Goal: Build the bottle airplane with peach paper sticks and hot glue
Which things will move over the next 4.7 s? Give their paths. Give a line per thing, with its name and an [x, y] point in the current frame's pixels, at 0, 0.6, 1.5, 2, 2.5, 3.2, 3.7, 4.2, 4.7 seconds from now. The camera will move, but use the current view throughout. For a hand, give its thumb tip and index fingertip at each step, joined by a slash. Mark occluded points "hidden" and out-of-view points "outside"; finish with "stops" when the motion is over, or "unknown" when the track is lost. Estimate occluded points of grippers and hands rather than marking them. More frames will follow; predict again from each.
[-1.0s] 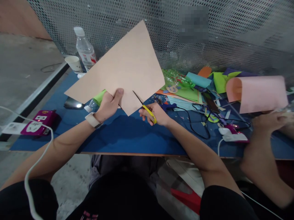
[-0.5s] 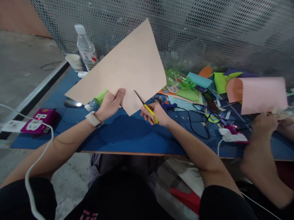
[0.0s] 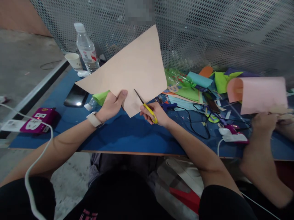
large peach paper sheet: [130, 71] [133, 69] hidden hidden [137, 73] [133, 73] [134, 75] [127, 60] [97, 52]
yellow and red handled scissors: [147, 107] [146, 107] [145, 107] [145, 108] [146, 108] [146, 108] [146, 109] [147, 108] [157, 97]
right hand: [136, 109]/[141, 116] [135, 111]/[141, 116] [135, 113]/[142, 116] [136, 113]/[142, 116] [136, 112]/[142, 115] [136, 113]/[143, 115] [137, 113]/[143, 116] [139, 112]/[143, 116] [148, 90]/[143, 99]

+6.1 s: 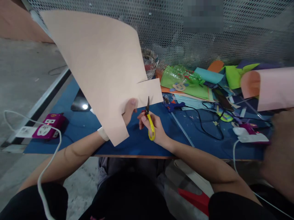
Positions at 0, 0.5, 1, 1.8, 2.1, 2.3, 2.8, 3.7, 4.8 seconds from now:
large peach paper sheet: [102, 67] [92, 66] [92, 74] [112, 101] [109, 98] [110, 102] [108, 100] [112, 104] [114, 106]
left hand: [139, 95]/[133, 112] [137, 94]/[136, 114] [141, 97]/[135, 114] [139, 98]/[135, 116] [139, 98]/[134, 117] [139, 97]/[135, 116] [140, 96]/[135, 117] [144, 98]/[136, 119] [142, 104]/[134, 118]
right hand: [138, 116]/[140, 120] [133, 122]/[138, 124] [133, 121]/[139, 123] [134, 119]/[141, 126] [133, 119]/[140, 127] [133, 120]/[139, 127] [134, 119]/[138, 128] [135, 118]/[139, 127] [138, 118]/[141, 128]

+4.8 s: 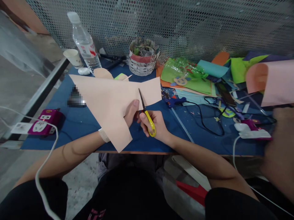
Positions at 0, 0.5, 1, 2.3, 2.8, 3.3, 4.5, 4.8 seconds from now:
large peach paper sheet: [111, 101] [113, 105] [115, 109] hidden [123, 105] [127, 109] stops

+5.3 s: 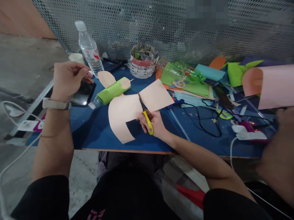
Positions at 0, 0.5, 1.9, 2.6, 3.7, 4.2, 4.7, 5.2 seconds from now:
large peach paper sheet: [126, 110] [126, 109] [130, 117] stops
yellow and red handled scissors: [145, 112] [145, 112] [144, 117] [150, 118] [153, 117] [153, 118] [153, 117] [157, 107]
small peach paper rectangle: [152, 98] [151, 97] [143, 100] [142, 96] [141, 93] [144, 98] [142, 94] [129, 80]
left hand: [95, 70]/[91, 72] [98, 76]/[94, 70] [139, 99]/[129, 104] [137, 97]/[127, 102] [136, 95]/[127, 101] [138, 98]/[130, 104] [137, 96]/[129, 103] [128, 84]/[125, 94]
right hand: [133, 115]/[140, 123] [133, 116]/[141, 124] [132, 121]/[152, 122] [136, 120]/[158, 121] [139, 119]/[159, 122] [141, 118]/[160, 120] [139, 117]/[158, 120] [145, 108]/[162, 110]

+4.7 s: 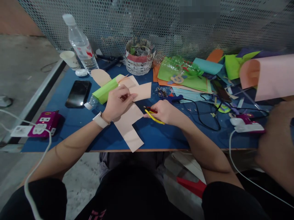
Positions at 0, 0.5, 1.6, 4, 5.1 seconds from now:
large peach paper sheet: [129, 115] [129, 115] [129, 115] hidden [134, 35]
yellow and red handled scissors: [152, 115] [156, 104] [141, 107] hidden [148, 54]
small peach paper rectangle: [140, 92] [126, 78] [122, 83] [117, 80] [120, 81]
left hand: [135, 94]/[127, 101] [125, 82]/[123, 92] [122, 84]/[120, 99] [114, 82]/[115, 95] [118, 84]/[117, 99]
right hand: [138, 116]/[158, 118] [144, 106]/[161, 107] [140, 114]/[142, 110] unknown

